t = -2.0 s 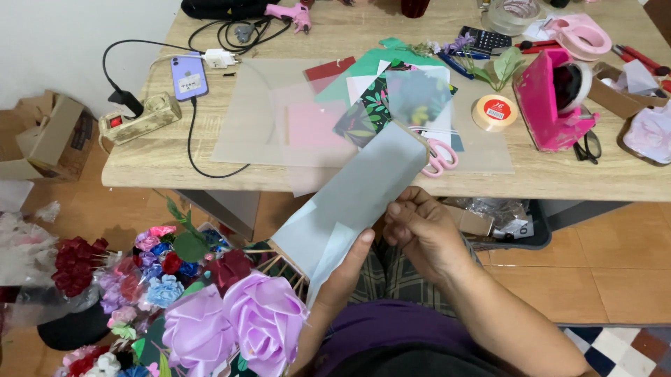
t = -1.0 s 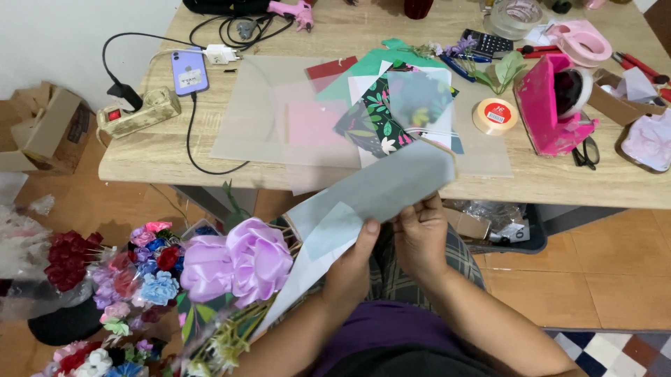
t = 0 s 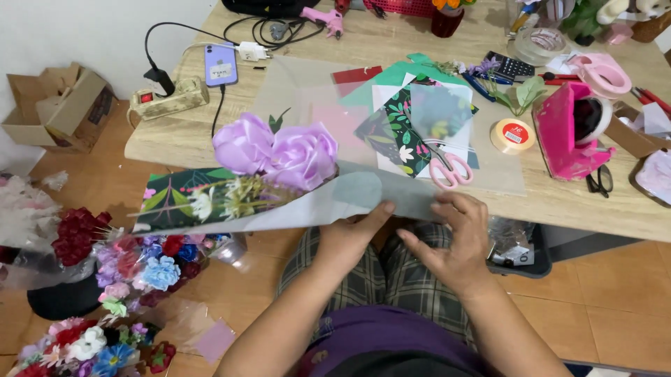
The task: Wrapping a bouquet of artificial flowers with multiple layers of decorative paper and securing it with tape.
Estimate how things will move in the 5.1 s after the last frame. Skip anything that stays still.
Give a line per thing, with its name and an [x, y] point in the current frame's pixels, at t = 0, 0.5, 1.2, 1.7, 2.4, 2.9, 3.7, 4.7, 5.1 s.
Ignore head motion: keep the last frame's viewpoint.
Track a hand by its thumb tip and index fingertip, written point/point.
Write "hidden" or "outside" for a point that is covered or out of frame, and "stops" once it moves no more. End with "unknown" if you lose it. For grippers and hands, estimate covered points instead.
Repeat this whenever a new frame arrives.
paper-wrapped bouquet of purple and red roses: [309, 194] [316, 149] [418, 113] [425, 111] [445, 111] [438, 112] [444, 116] [445, 124] [427, 124]
left hand: [398, 173]/[371, 178] [413, 202]/[381, 169] [419, 217]/[381, 170] [435, 237]/[383, 171] [398, 227]/[397, 224] [418, 231]/[414, 228] [424, 231]/[393, 191] [412, 227]/[384, 187] [409, 230]/[381, 189]
right hand: [402, 230]/[435, 206] [411, 224]/[417, 206] [434, 223]/[453, 193] [436, 222]/[453, 191] [445, 214]/[461, 186] [433, 217]/[456, 189] [438, 222]/[461, 193] [419, 217]/[446, 198] [420, 220]/[444, 206]

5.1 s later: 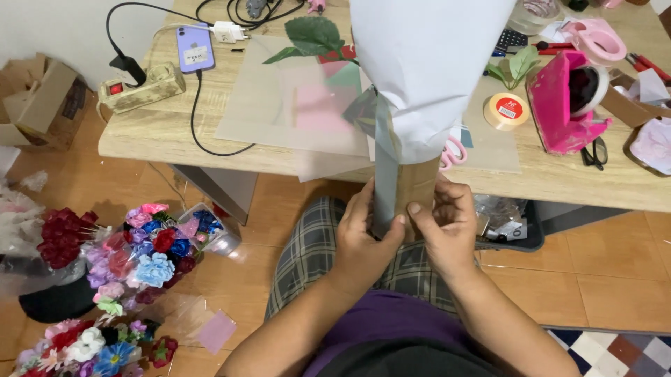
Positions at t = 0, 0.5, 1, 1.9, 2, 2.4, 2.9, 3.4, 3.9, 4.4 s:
paper-wrapped bouquet of purple and red roses: [417, 105] [380, 98] [437, 109] [440, 146] [414, 147] [334, 185] [308, 203] [306, 205] [307, 205] [317, 208]
left hand: [403, 218]/[372, 177] [388, 215]/[368, 178] [401, 224]/[370, 187] [433, 231]/[405, 174] [423, 221]/[402, 176] [400, 232]/[389, 204] [389, 229]/[374, 199] [351, 226]/[337, 201] [347, 231]/[328, 202] [374, 245]/[345, 203]
right hand: [413, 206]/[438, 190] [408, 220]/[432, 193] [417, 221]/[461, 160] [421, 232]/[423, 209] [402, 234]/[418, 185] [416, 234]/[423, 209] [389, 269]/[405, 221] [390, 282]/[404, 213] [401, 240]/[405, 222] [406, 225]/[405, 224]

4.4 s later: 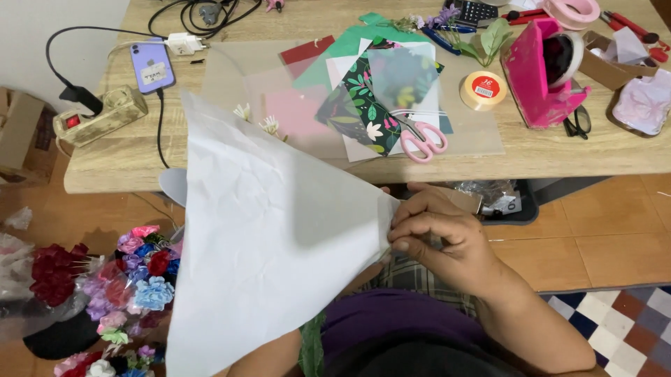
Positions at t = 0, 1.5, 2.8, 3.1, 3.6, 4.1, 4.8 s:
paper-wrapped bouquet of purple and red roses: [299, 225] [276, 217] [318, 188] [322, 190] [332, 219] [264, 265] [342, 203]
left hand: [366, 251]/[331, 212] [377, 235]/[351, 195] [392, 241]/[383, 227] [404, 241]/[389, 228] [374, 231]/[415, 220] [272, 206]/[350, 227] [402, 260]/[408, 212]
right hand: [391, 237]/[389, 237] [586, 98]/[593, 102] [437, 241]/[417, 214] [412, 228]/[409, 205] [405, 246]/[419, 194] [414, 273]/[421, 208] [447, 201]/[469, 194]

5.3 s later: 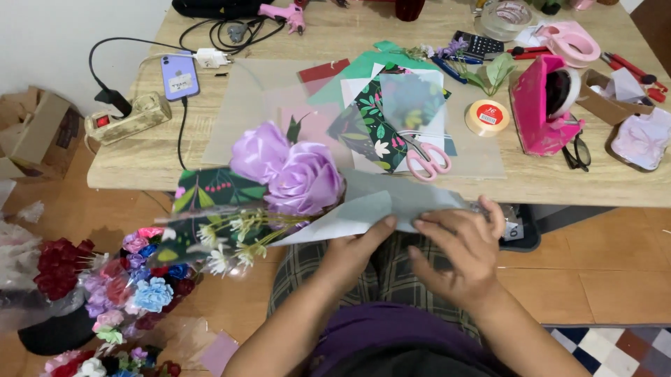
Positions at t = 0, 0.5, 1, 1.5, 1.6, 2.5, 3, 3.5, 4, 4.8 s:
paper-wrapped bouquet of purple and red roses: [320, 204] [399, 175] [445, 160] [462, 149] [466, 152] [411, 126] [430, 127] [424, 127] [396, 140] [430, 146]
left hand: [392, 216]/[389, 205] [413, 255]/[388, 182] [414, 234]/[400, 192] [425, 255]/[399, 194] [425, 248]/[400, 202] [370, 218]/[340, 186] [384, 218]/[348, 185] [383, 216]/[347, 184] [382, 216]/[360, 190] [409, 226]/[390, 201]
right hand: [407, 247]/[414, 224] [404, 241]/[411, 189] [413, 232]/[424, 190] [426, 230]/[435, 185] [428, 227]/[436, 186] [557, 168]/[569, 150] [568, 115]/[572, 121] [573, 122]/[580, 128] [566, 131]/[567, 137] [460, 224]/[462, 221]

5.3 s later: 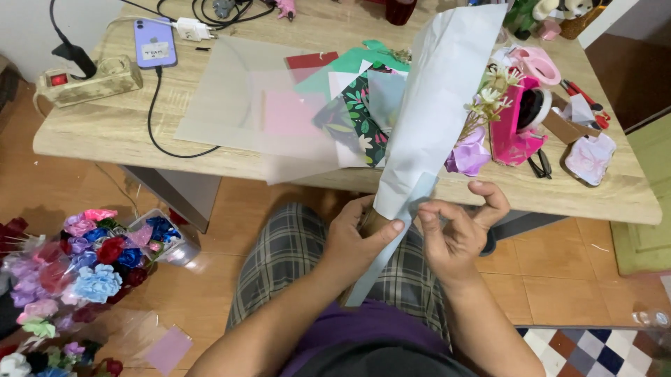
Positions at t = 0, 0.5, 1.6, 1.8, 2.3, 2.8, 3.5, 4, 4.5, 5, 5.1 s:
paper-wrapped bouquet of purple and red roses: [425, 147] [430, 147] [442, 135] [411, 142] [337, 135] [430, 128] [306, 159] [320, 171] [333, 174] [316, 165] [310, 160]
pink-handled scissors: hidden hidden hidden hidden [408, 155] [408, 155] [408, 155] [401, 151] [424, 148] [444, 147] [444, 147]
translucent pale blue wrapping sheet: [385, 99] [385, 99] [385, 99] [385, 99] [385, 99] [385, 99] [385, 99] [385, 99] [385, 99] [398, 95] [397, 96]
left hand: [403, 222]/[380, 199] [405, 224]/[381, 202] [403, 235]/[378, 204] [386, 224]/[373, 195] [326, 221]/[345, 202] [369, 219]/[353, 175] [318, 234]/[304, 209] [329, 241]/[315, 223] [329, 242]/[321, 225] [301, 235]/[292, 220] [296, 230]/[288, 217]
right hand: [423, 208]/[426, 204] [416, 207]/[418, 203] [406, 200]/[491, 183] [430, 227]/[508, 202] [354, 259]/[360, 216] [357, 234]/[373, 207] [401, 199]/[409, 168] [387, 170]/[403, 144] [412, 168]/[434, 146] [392, 159]/[402, 136] [388, 153]/[394, 134]

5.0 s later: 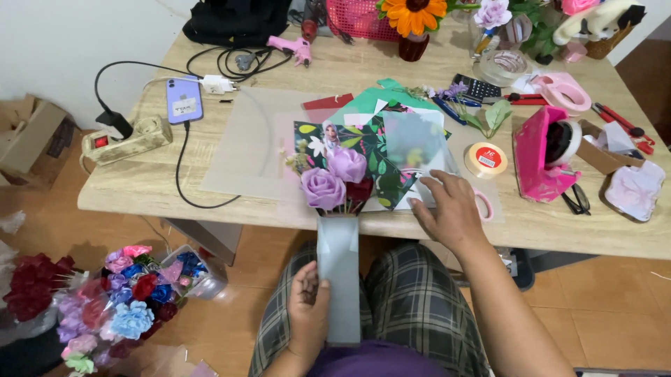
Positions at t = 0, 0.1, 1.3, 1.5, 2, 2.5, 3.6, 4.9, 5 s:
paper-wrapped bouquet of purple and red roses: [337, 209] [330, 205] [311, 201] [323, 195] [336, 193] [332, 179] [329, 163] stops
dark green floral paper sheet: [396, 162] [396, 162] [397, 150] [399, 150] [408, 154] [441, 142] [361, 251] [343, 289] [342, 287]
left hand: [324, 282]/[315, 265] [319, 277]/[311, 262] [306, 274]/[304, 262] [316, 265]/[314, 253] [330, 258]/[330, 247] [328, 231]/[324, 223] [350, 260]/[347, 238] [308, 272]/[297, 249] [304, 270]/[299, 249]
right hand: [414, 202]/[423, 179] [409, 195]/[415, 175] [382, 189]/[378, 187] [378, 196]/[371, 173] [390, 190]/[392, 180] [481, 161]/[478, 157] [422, 281]/[407, 280] [398, 296]/[393, 261] [399, 297]/[397, 260]

